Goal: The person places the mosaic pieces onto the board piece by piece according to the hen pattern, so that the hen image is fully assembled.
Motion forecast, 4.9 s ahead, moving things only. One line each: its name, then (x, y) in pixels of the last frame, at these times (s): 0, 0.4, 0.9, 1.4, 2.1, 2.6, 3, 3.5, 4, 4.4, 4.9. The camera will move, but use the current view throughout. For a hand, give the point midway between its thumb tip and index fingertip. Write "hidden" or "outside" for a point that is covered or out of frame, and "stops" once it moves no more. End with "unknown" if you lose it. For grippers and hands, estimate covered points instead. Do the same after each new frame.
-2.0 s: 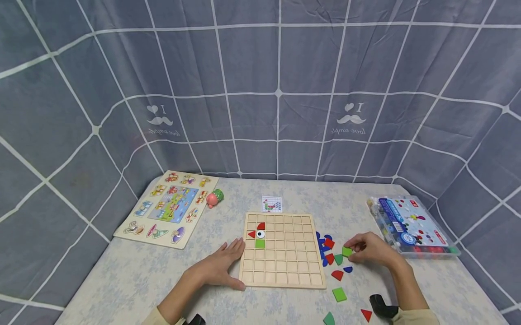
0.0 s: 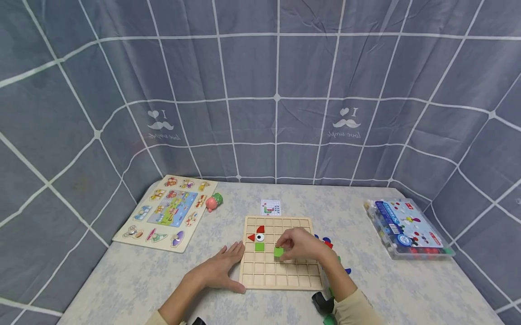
light green square tile: (278, 253) (263, 254) (259, 256) stops
right hand: (276, 256) (261, 258) (256, 259) (256, 259) (259, 259) (281, 258) (301, 257) (328, 263) (332, 265) (334, 264) (336, 262)

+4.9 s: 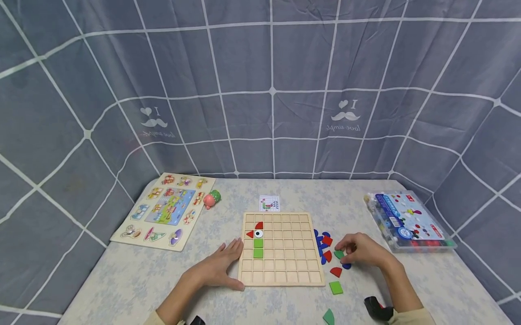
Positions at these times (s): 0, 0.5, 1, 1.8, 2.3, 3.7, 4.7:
dark green quarter-circle tile: (339, 255) (340, 256) (340, 255) (315, 256) (290, 257) (258, 264) (258, 264)
right hand: (336, 258) (338, 260) (338, 259) (313, 260) (288, 261) (256, 269) (266, 263)

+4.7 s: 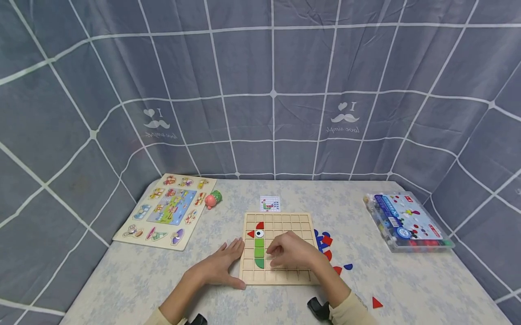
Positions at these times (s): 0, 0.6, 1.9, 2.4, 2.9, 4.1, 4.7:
light green square tile: (336, 286) (336, 286) (336, 281) (336, 281) (325, 272) (271, 263) (270, 263)
right hand: (267, 262) (309, 261) (333, 287) (333, 287) (322, 278) (268, 267) (267, 268)

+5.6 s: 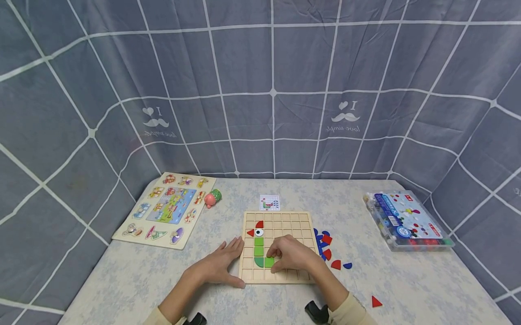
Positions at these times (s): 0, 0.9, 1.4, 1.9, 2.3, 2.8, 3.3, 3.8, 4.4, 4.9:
dark green quarter-circle tile: (340, 318) (340, 318) (340, 318) (340, 318) (340, 317) (336, 309) (323, 287) (292, 266) (281, 261) (281, 260)
right hand: (267, 266) (288, 264) (310, 274) (330, 310) (334, 320) (332, 314) (318, 292) (288, 270) (277, 264) (277, 264)

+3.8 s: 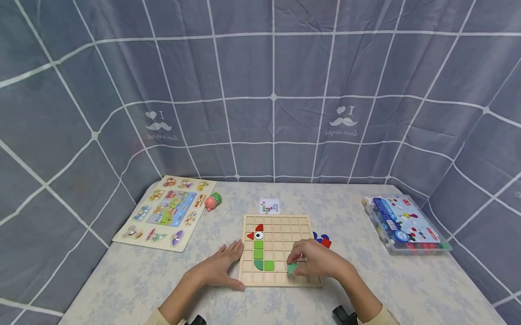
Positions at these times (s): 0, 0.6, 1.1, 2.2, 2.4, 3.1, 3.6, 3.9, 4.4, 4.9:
dark green quarter-circle tile: (291, 268) (281, 263) stops
right hand: (288, 271) (276, 266) (277, 266) (274, 268) (274, 268) (281, 271) (314, 284) (340, 294) (370, 307) (370, 306)

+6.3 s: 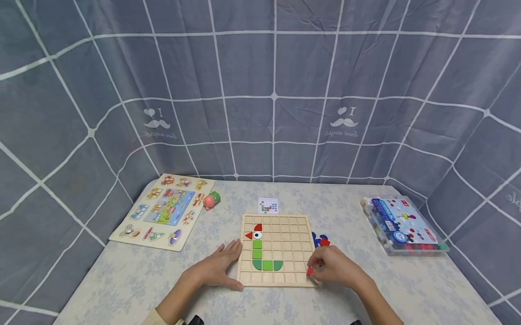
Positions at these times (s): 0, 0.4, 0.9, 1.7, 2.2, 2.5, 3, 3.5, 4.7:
red triangle tile: (309, 272) (280, 270) (268, 277) stops
right hand: (307, 273) (277, 273) (265, 281) (265, 285) (265, 283) (264, 283) (273, 277) (316, 269) (332, 264)

